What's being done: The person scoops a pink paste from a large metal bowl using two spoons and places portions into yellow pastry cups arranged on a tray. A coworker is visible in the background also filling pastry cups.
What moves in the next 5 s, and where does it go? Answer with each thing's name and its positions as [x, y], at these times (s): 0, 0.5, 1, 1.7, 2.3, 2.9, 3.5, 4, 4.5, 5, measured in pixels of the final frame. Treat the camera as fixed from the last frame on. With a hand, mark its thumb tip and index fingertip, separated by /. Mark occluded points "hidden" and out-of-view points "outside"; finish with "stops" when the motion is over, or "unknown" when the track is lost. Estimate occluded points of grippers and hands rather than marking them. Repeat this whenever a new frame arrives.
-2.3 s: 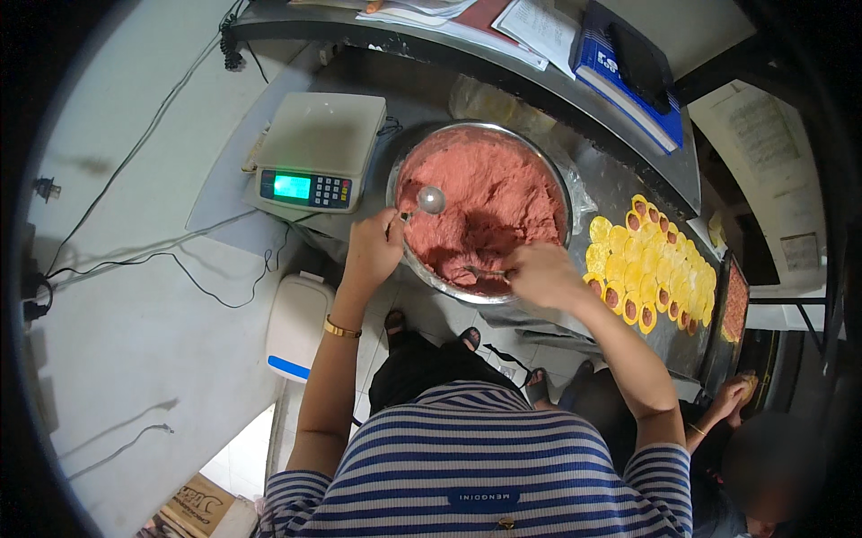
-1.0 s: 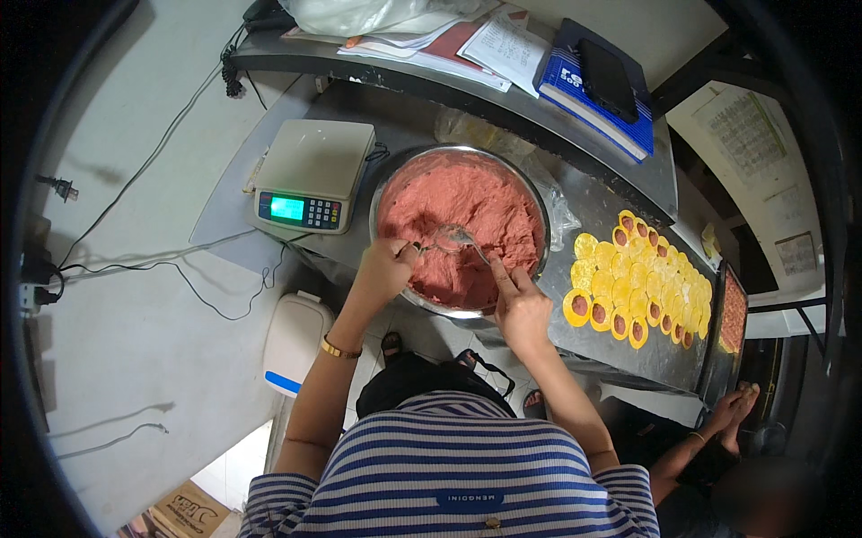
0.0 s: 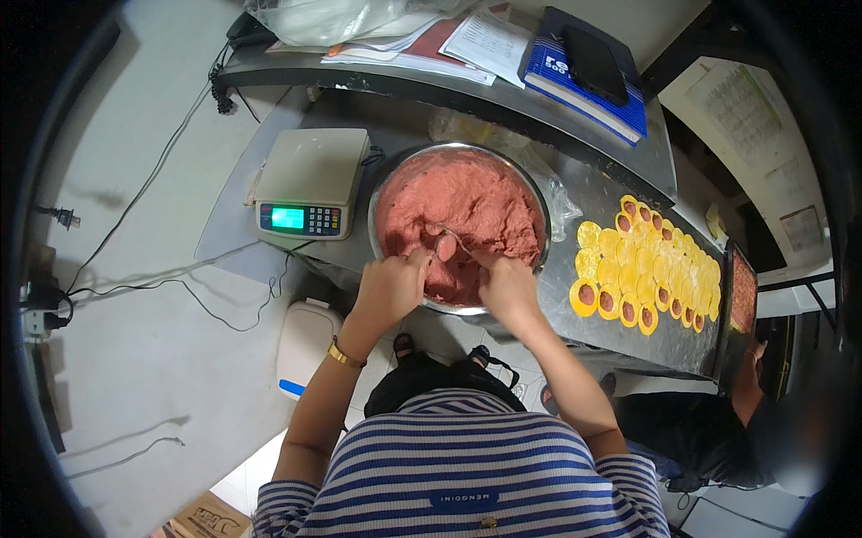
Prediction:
round metal measuring spoon: [442, 250] [441, 236] [447, 235] [459, 208] [451, 226] [404, 217] [408, 219] [407, 218] [408, 232] [414, 234]
metal tablespoon: [455, 237] [460, 230] [475, 228] [491, 265] [670, 299] [472, 248] [448, 279] [436, 277] [434, 221] [444, 229]
left hand: [420, 263]/[416, 264] [420, 246]/[414, 251] [426, 247]/[420, 253] [433, 235]/[429, 236] [419, 241]/[417, 246] [373, 233]/[377, 236] [380, 237]/[379, 245] [379, 237]/[377, 244] [385, 237]/[381, 252] [389, 238]/[386, 255]
right hand: [488, 275]/[477, 255] [494, 281]/[483, 247] [516, 278]/[508, 243] [514, 287]/[509, 280] [666, 330]/[672, 321] [522, 264]/[499, 250] [483, 283]/[488, 280] [471, 288]/[471, 283] [487, 272]/[475, 236] [485, 285]/[478, 241]

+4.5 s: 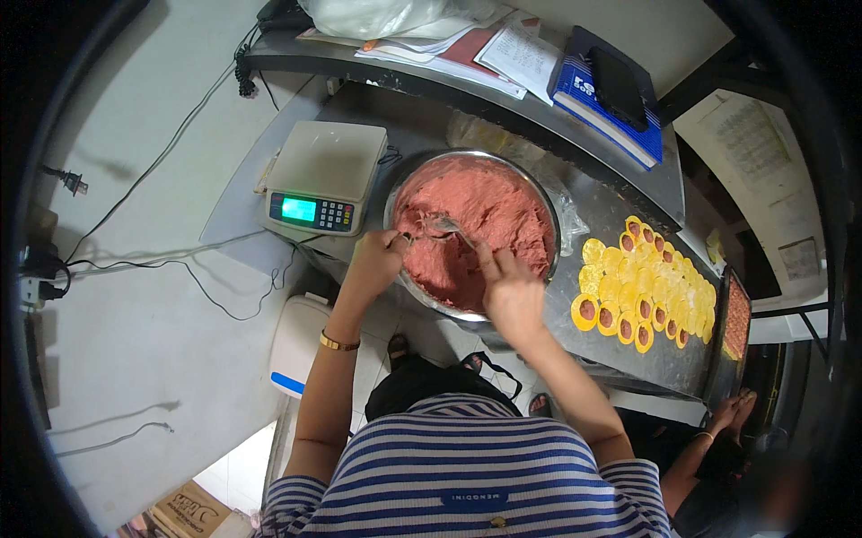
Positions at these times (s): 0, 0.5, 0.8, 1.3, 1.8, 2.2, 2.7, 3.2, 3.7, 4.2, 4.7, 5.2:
round metal measuring spoon: [423, 234] [429, 237] [431, 235] [436, 234] [431, 229] [435, 231] [453, 235] [458, 213] [458, 241] [415, 222] [416, 209] [418, 229]
metal tablespoon: [450, 226] [459, 235] [454, 235] [470, 231] [461, 230] [463, 228] [489, 239] [677, 291] [630, 260] [448, 259] [449, 283] [469, 233]
left hand: [400, 238]/[393, 252] [405, 238]/[399, 255] [408, 241]/[398, 256] [401, 254]/[397, 262] [409, 241]/[404, 247] [407, 240]/[402, 247] [437, 252]/[429, 255] [428, 226]/[430, 226] [420, 245]/[425, 243] [380, 232]/[381, 238] [389, 230]/[388, 231] [390, 238]/[387, 246]
right hand: [497, 280]/[489, 243] [494, 292]/[492, 249] [488, 299]/[484, 255] [497, 273]/[489, 246] [492, 293]/[490, 259] [496, 285]/[487, 248] [519, 267]/[503, 268] [655, 328]/[661, 315] [629, 302]/[630, 290] [494, 270]/[477, 257] [469, 294]/[468, 293] [506, 269]/[490, 259]

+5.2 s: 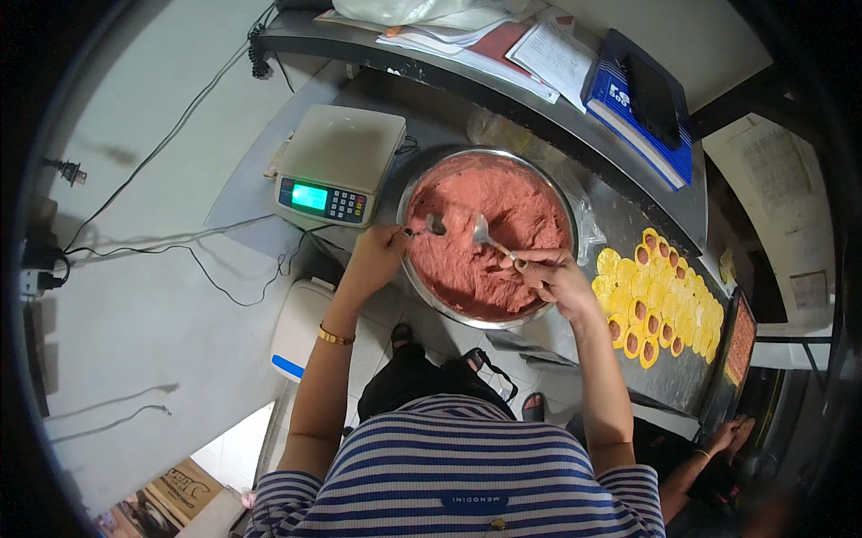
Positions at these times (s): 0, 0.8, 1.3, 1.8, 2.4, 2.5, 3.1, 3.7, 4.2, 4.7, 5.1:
round metal measuring spoon: [432, 227] [442, 227] [453, 238] [457, 242] [465, 227] [462, 220] [484, 229] [480, 243] [490, 269] [438, 220] [432, 212]
metal tablespoon: [485, 237] [471, 229] [479, 237] [487, 239] [496, 234] [499, 231] [506, 235] [686, 309] [565, 243] [468, 254] [460, 287]
left hand: [403, 234]/[398, 242] [418, 234]/[412, 251] [430, 236]/[424, 256] [429, 244]/[419, 258] [442, 240]/[438, 243] [439, 234]/[435, 236] [464, 244]/[456, 244] [459, 252]/[449, 253] [455, 264]/[453, 266] [403, 233]/[404, 233] [408, 231]/[406, 238]
right hand: [520, 277]/[505, 265] [518, 291]/[511, 253] [512, 300]/[508, 255] [513, 302]/[511, 267] [515, 306]/[516, 267] [519, 303]/[521, 266] [534, 284]/[530, 256] [655, 346]/[665, 334] [595, 297]/[591, 276] [490, 276]/[491, 273] [482, 303]/[488, 305]

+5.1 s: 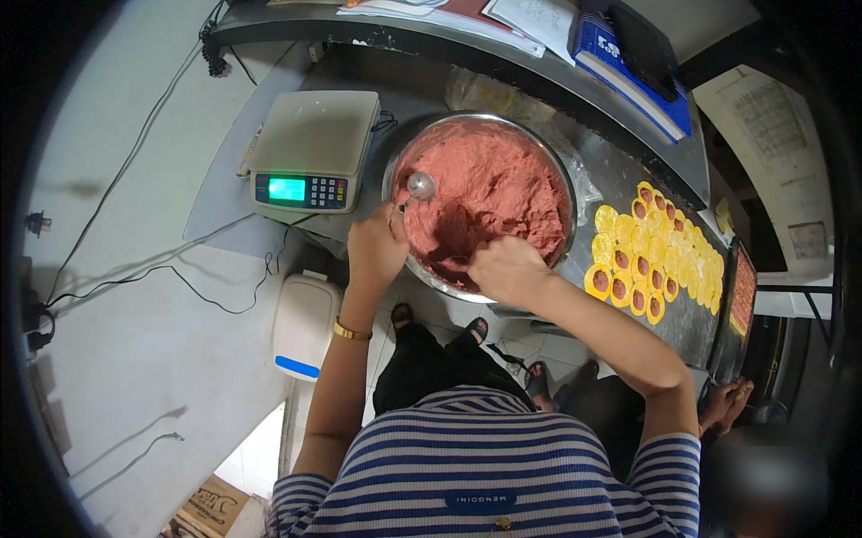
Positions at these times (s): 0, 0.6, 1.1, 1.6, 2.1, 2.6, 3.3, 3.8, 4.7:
round metal measuring spoon: [419, 187] [449, 207] [450, 195] [453, 198] [448, 203] [475, 215] [479, 197] [491, 207] [470, 213]
metal tablespoon: [458, 262] [497, 196] [478, 188] [480, 197] [472, 199] [494, 208] [511, 198] [511, 219] [631, 260]
left hand: [396, 210]/[394, 218] [412, 215]/[405, 228] [421, 201]/[413, 219] [429, 199]/[421, 225] [421, 205]/[413, 226] [444, 226]/[437, 228] [458, 208]/[448, 213] [476, 223]/[464, 225] [446, 224]/[442, 220]
right hand: [483, 276]/[489, 277] [543, 247]/[531, 217] [523, 260]/[517, 218] [521, 262]/[514, 220] [513, 265]/[506, 221] [522, 239]/[509, 221] [535, 263]/[528, 229] [538, 252]/[531, 231] [630, 292]/[634, 278]

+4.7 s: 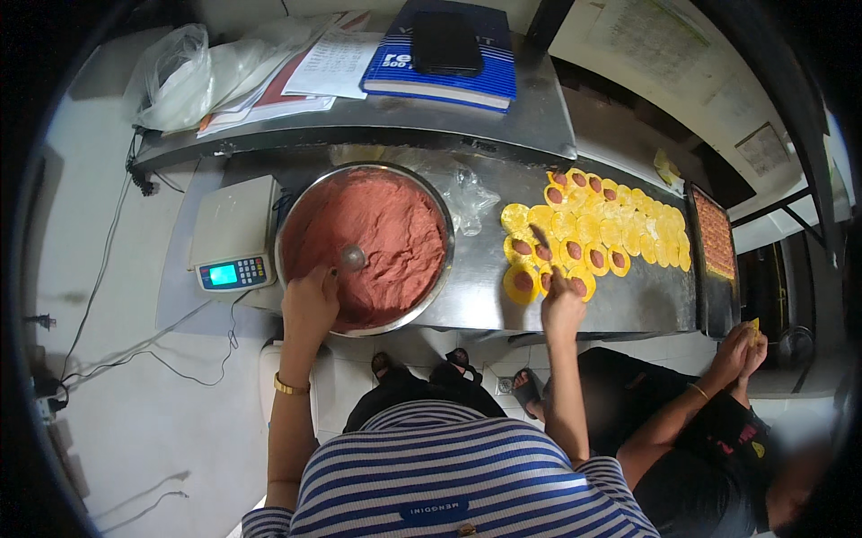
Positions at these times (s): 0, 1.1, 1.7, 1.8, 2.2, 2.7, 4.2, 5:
round metal measuring spoon: [352, 258] [307, 248] [334, 263] [338, 260] [329, 253] [333, 256] [346, 263] [327, 258]
metal tablespoon: [545, 249] [353, 298] [358, 243] [350, 244] [355, 240] [366, 237] [362, 251] [354, 243]
left hand: [330, 275]/[330, 271] [290, 276]/[295, 279] [306, 276]/[306, 288] [308, 272]/[309, 286] [306, 265]/[309, 277] [310, 269]/[312, 283] [324, 278]/[326, 283] [303, 268]/[305, 289]
right hand: [555, 282]/[556, 266] [371, 302]/[378, 301] [404, 269]/[387, 249] [404, 276]/[381, 247] [413, 286]/[392, 250] [414, 286]/[394, 245] [404, 296]/[390, 268] [405, 287]/[384, 252]

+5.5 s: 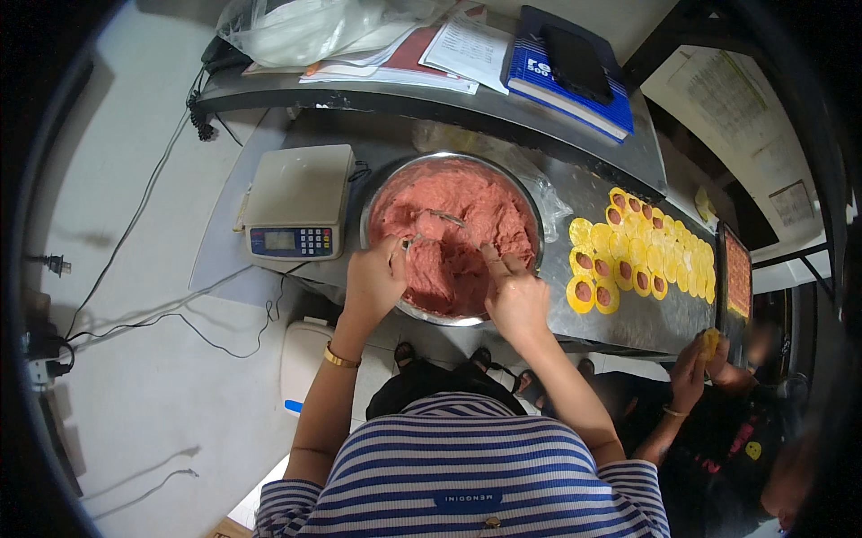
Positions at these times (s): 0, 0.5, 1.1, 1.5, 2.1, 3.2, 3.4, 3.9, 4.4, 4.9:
round metal measuring spoon: [423, 229] [448, 242] [451, 230] [456, 235] [447, 241] [415, 258] [434, 257] [396, 234] [390, 214] [386, 215]
metal tablespoon: [454, 221] [478, 207] [484, 224] [495, 249] [703, 279] [732, 282] [637, 239] [455, 262] [407, 251] [448, 258]
left hand: [399, 248]/[395, 254] [420, 264]/[417, 266] [427, 248]/[423, 254] [442, 261]/[435, 262] [423, 255]/[419, 248] [395, 271]/[390, 272] [404, 268]/[399, 279] [365, 251]/[366, 258] [370, 237]/[377, 246] [365, 234]/[369, 244]
right hand: [498, 281]/[484, 247] [515, 269]/[505, 232] [521, 276]/[513, 243] [526, 269]/[509, 264] [690, 303]/[686, 300] [714, 300]/[718, 293] [651, 280]/[646, 266] [504, 261]/[482, 255] [419, 265]/[426, 267] [485, 277]/[473, 267]

